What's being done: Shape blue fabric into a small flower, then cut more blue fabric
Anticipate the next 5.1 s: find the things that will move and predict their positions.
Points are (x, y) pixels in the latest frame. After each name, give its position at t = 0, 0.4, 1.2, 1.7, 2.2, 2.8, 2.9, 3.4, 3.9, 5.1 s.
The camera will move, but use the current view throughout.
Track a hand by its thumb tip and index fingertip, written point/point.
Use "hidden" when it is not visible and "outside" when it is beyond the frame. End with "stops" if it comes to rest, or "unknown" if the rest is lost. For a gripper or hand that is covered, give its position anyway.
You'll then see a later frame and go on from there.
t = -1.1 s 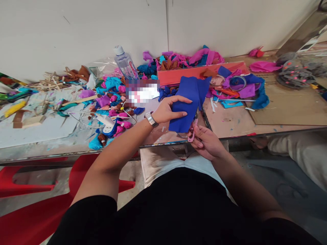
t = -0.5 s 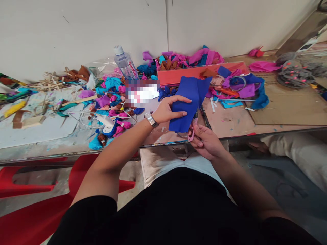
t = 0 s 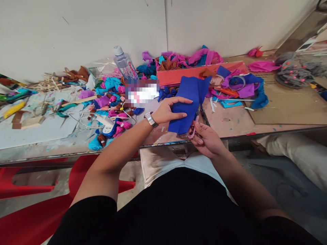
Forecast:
blue fabric sheet: (187, 104) (187, 104) (185, 105) (182, 106) (182, 111) (184, 122) (182, 124) (179, 124) (178, 121) (177, 121)
pink-handled scissors: (195, 125) (195, 123) (193, 125) (193, 127) (198, 128) (192, 145) (190, 147) (187, 141) stops
left hand: (188, 117)/(191, 103) (188, 117)/(192, 103) (186, 110)/(187, 99) (181, 108)/(186, 105) (185, 109)/(189, 111) (179, 132)/(180, 125) (175, 133)/(178, 127) (172, 132)/(177, 129) (172, 129)/(175, 124) (178, 128)/(175, 128)
right hand: (195, 123)/(193, 130) (193, 121)/(192, 127) (191, 124)/(190, 130) (192, 124)/(192, 131) (198, 126)/(198, 137) (190, 145)/(187, 148) (189, 147)/(185, 149) (186, 145)/(182, 148) (188, 144)/(185, 148) (186, 146)/(184, 151)

